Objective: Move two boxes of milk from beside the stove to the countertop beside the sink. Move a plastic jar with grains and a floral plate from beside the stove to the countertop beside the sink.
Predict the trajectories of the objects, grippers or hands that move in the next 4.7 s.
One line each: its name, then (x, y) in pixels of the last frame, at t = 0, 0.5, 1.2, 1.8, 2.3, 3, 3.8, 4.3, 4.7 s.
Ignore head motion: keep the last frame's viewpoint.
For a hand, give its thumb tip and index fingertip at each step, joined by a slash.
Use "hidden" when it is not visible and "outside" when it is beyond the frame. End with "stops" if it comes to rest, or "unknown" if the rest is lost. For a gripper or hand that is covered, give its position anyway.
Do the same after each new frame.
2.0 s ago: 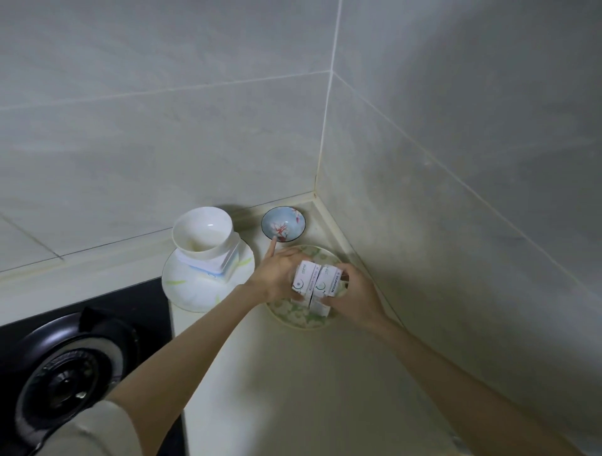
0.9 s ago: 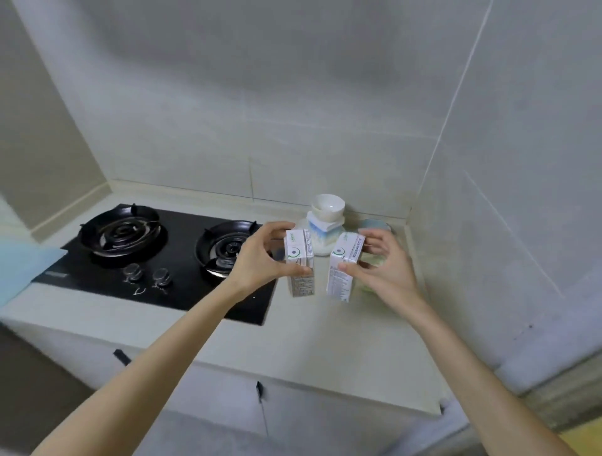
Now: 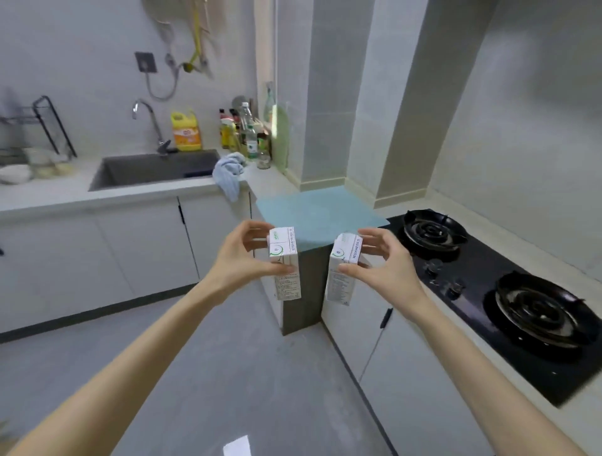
small white milk carton: (285, 263) (22, 240) outside outside outside outside outside outside hidden
small white milk carton: (343, 268) (125, 232) outside outside outside outside stops
left hand: (291, 269)/(274, 229) (56, 253)/(27, 225) outside outside outside outside outside outside (34, 141)/(44, 135)
right hand: (340, 269)/(357, 233) (109, 229)/(123, 198) outside outside outside outside outside outside (57, 146)/(65, 137)

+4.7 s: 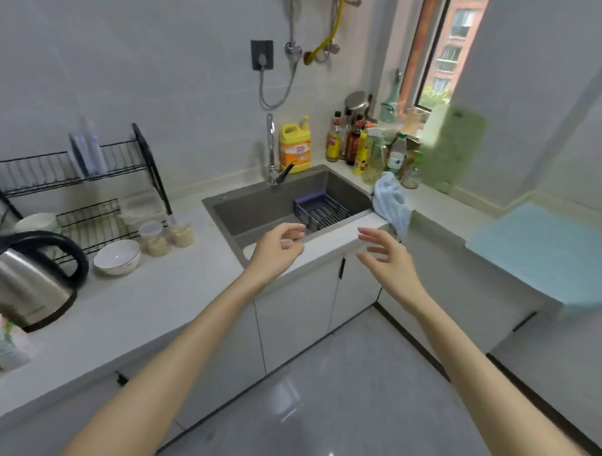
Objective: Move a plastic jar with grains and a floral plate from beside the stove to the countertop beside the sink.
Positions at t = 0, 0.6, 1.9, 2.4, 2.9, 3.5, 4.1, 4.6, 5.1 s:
left hand: (299, 243)/(305, 226) outside outside outside outside outside outside outside outside
right hand: (358, 250)/(358, 228) outside unknown

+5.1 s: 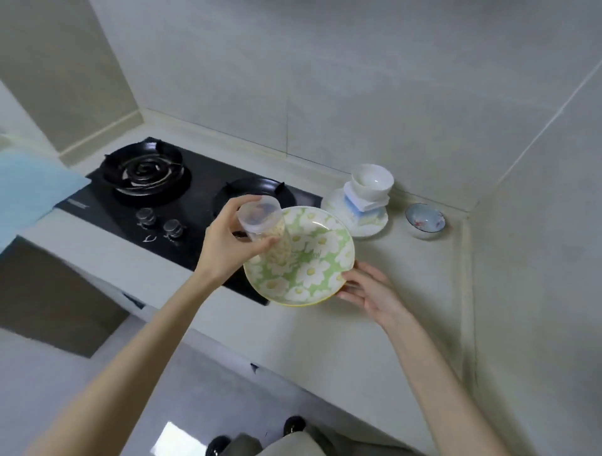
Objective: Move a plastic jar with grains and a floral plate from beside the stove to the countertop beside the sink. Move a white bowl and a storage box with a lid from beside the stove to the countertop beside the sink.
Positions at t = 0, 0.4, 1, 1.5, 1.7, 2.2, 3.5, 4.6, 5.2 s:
clear plastic jar of grains: (264, 227) outside hidden hidden hidden hidden hidden hidden hidden
green floral plate: (300, 257) (113, 291) outside outside hidden hidden hidden hidden hidden
left hand: (280, 239)/(263, 200) (7, 299)/outside unknown
right hand: (341, 275)/(338, 265) (156, 293)/(159, 280) outside outside outside unknown

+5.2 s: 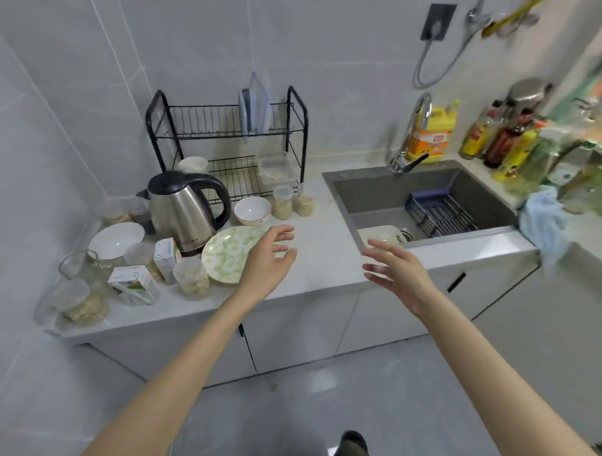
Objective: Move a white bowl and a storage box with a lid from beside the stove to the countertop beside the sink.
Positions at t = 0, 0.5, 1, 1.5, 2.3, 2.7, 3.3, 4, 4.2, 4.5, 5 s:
left hand: (294, 249)/(294, 228) outside outside unknown
right hand: (369, 253)/(366, 242) outside unknown

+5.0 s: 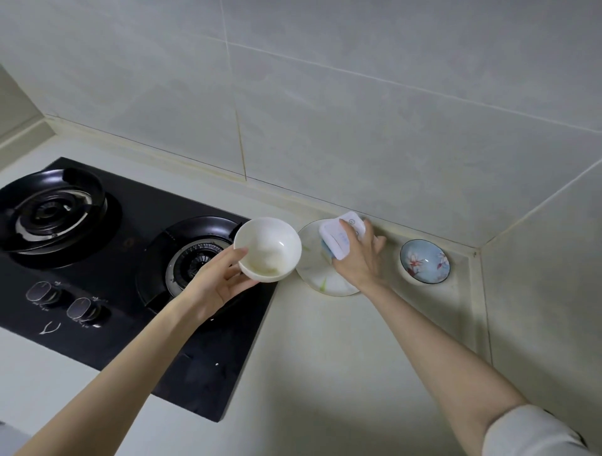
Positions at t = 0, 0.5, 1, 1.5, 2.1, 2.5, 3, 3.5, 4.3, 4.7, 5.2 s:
plain white bowl: (267, 249) (247, 255) (44, 352) outside hidden hidden hidden hidden hidden hidden hidden
white and blue lidded storage box: (340, 237) (331, 224) (209, 257) outside hidden hidden hidden hidden hidden hidden hidden
left hand: (247, 249)/(254, 247) (221, 259)/(231, 259) outside/(3, 377) unknown
right hand: (333, 256)/(342, 222) (321, 247)/(329, 208) (193, 311)/(174, 257) outside unknown

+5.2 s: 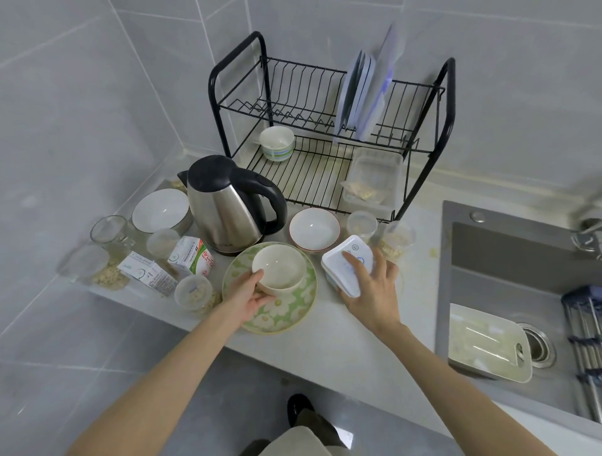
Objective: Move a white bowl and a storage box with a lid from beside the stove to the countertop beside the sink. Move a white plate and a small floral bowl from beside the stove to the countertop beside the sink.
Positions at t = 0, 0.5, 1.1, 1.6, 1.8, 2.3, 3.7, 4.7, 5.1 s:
white and blue lidded storage box: (347, 268) (349, 271) (346, 281) (346, 281) (346, 281) hidden hidden hidden hidden
left hand: (266, 273)/(262, 273) (267, 271)/(268, 274) (264, 300)/(278, 292) outside unknown
right hand: (340, 289)/(348, 254) (339, 296)/(355, 260) (402, 361)/(425, 328) outside unknown

